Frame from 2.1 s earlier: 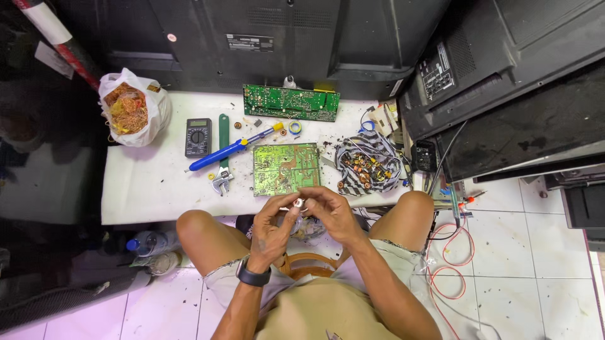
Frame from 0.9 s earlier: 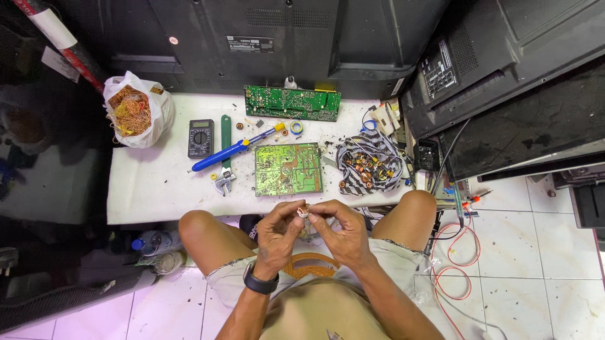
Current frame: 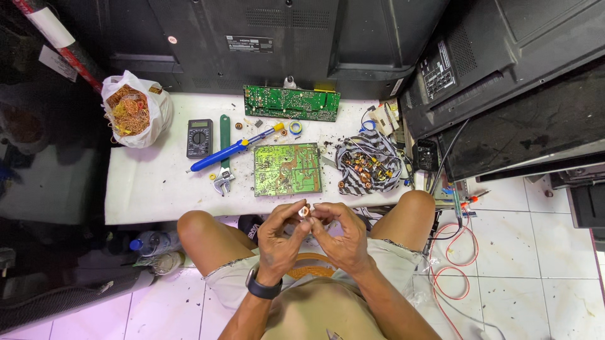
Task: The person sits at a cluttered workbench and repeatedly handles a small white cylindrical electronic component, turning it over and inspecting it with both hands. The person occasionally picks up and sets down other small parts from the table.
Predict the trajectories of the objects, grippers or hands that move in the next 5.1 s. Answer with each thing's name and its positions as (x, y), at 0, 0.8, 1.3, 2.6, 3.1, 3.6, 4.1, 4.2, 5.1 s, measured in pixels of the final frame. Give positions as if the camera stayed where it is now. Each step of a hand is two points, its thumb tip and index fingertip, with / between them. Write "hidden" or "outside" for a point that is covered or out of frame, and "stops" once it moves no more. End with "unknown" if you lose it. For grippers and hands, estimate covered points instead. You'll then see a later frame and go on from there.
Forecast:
left hand: (309, 220)/(303, 199) (301, 216)/(303, 204) (314, 228)/(307, 208) (296, 214)/(312, 206) (311, 224)/(313, 209) (313, 223)/(314, 208) (311, 216)/(315, 205) (310, 215)/(314, 205) (311, 219)/(307, 208)
right hand: (311, 218)/(314, 207) (313, 221)/(322, 214) (319, 216)/(324, 210) (325, 214)/(325, 217) (324, 213)/(324, 217) (319, 216)/(322, 211) (326, 221)/(315, 213) (319, 228)/(313, 215) (317, 216)/(318, 202)

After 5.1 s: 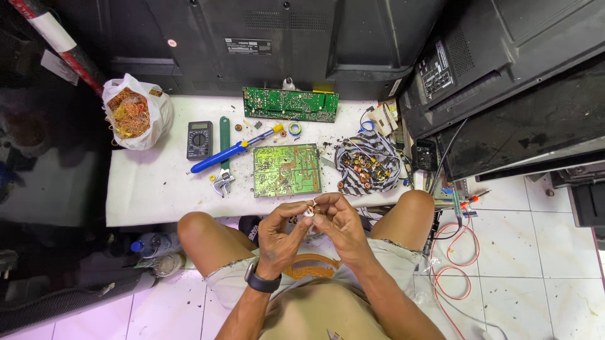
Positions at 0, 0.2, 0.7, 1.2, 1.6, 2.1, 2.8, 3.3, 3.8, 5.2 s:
left hand: (309, 219)/(305, 208) (301, 216)/(299, 205) (298, 216)/(299, 206) (307, 222)/(307, 211) (297, 212)/(305, 201) (304, 219)/(299, 201) (310, 222)/(304, 222) (315, 226)/(299, 217) (315, 224)/(306, 212) (315, 222)/(305, 213)
right hand: (315, 216)/(316, 203) (318, 218)/(312, 210) (317, 213)/(314, 210) (319, 215)/(316, 216) (316, 212)/(315, 208) (313, 216)/(308, 210) (310, 222)/(305, 219) (313, 219)/(313, 220) (312, 221)/(313, 220) (320, 216)/(310, 210)

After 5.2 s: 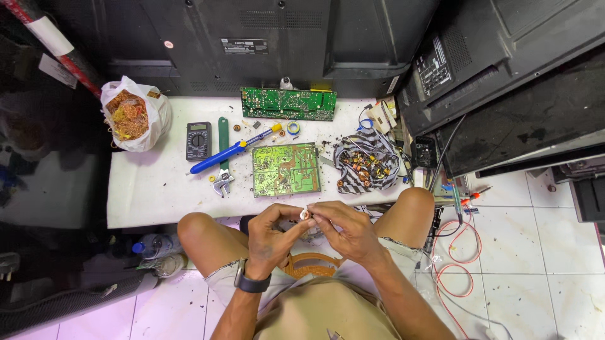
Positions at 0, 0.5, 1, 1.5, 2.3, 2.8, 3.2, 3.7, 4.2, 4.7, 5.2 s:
small white copper-wound coil component: (304, 214) (304, 221) (304, 227) (307, 225) (285, 216) (295, 214) (296, 213) (302, 212) (308, 211) (307, 208) (309, 213)
left hand: (313, 221)/(302, 212) (310, 227)/(301, 219) (308, 232)/(301, 224) (313, 232)/(308, 222) (297, 221)/(289, 208) (303, 225)/(294, 212) (303, 221)/(295, 211) (303, 217)/(301, 197) (308, 219)/(308, 203) (306, 214)/(305, 199) (312, 217)/(310, 202)
right hand: (318, 215)/(307, 209) (316, 220)/(308, 217) (312, 225)/(308, 226) (316, 224)/(315, 228) (352, 209)/(357, 230) (309, 227)/(303, 222) (309, 220)/(305, 217) (319, 215)/(317, 214) (316, 216)/(316, 218) (317, 218)/(309, 213) (318, 218)/(308, 209)

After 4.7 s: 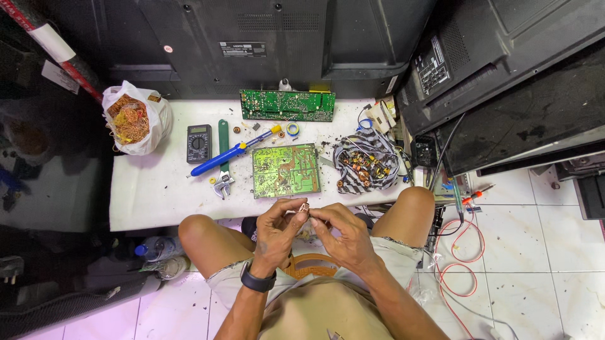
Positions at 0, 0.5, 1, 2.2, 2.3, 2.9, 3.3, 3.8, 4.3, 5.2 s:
right hand: (314, 217)/(307, 213) (316, 217)/(305, 208) (320, 215)/(318, 222) (316, 226)/(327, 232) (318, 231)/(329, 235) (317, 237)/(317, 225) (311, 218)/(307, 217) (310, 218)/(304, 216) (312, 214)/(304, 206) (310, 230)/(320, 234)

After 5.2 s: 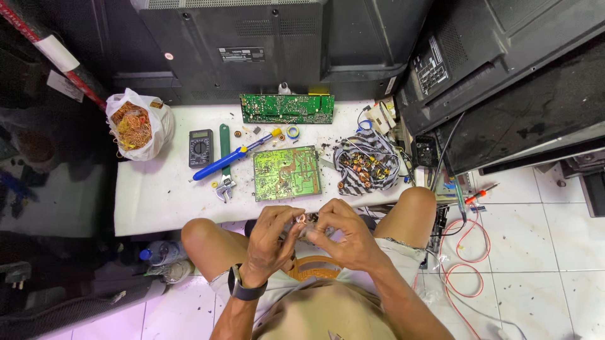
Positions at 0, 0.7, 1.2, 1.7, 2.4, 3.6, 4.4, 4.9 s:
small white copper-wound coil component: (302, 218) (293, 217) (293, 213) (296, 215) (297, 211) (291, 209) (290, 206) (295, 209)
left hand: (299, 224)/(300, 211) (294, 221)/(290, 209) (295, 218)/(292, 206) (298, 219)/(296, 206) (295, 215)/(296, 200) (295, 214)/(293, 199) (293, 210)/(290, 196) (300, 215)/(296, 200)
right hand: (310, 232)/(319, 236) (311, 224)/(302, 216) (302, 220)/(298, 218) (301, 220)/(291, 204) (308, 219)/(308, 221) (300, 218)/(295, 219) (296, 223)/(295, 225) (299, 219)/(298, 219)

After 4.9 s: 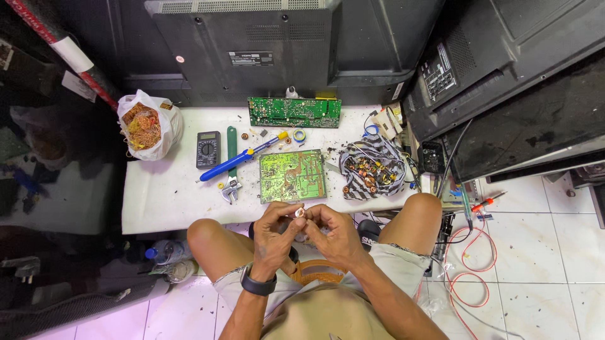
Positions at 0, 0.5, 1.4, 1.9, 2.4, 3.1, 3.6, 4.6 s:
small white copper-wound coil component: (300, 212) (300, 210) (306, 210) (301, 212) (303, 212) (275, 202) (267, 197) (286, 207)
left hand: (305, 218)/(301, 203) (302, 214)/(303, 201) (303, 216)/(307, 201) (297, 217)/(303, 203) (300, 216)/(307, 203) (274, 207)/(278, 192) (263, 202)/(269, 191) (290, 212)/(287, 198)
right hand: (304, 222)/(303, 222) (304, 219)/(302, 219) (314, 212)/(310, 214) (309, 215)/(310, 217) (307, 220)/(312, 223) (322, 219)/(318, 209) (309, 234)/(305, 240) (301, 220)/(298, 212)

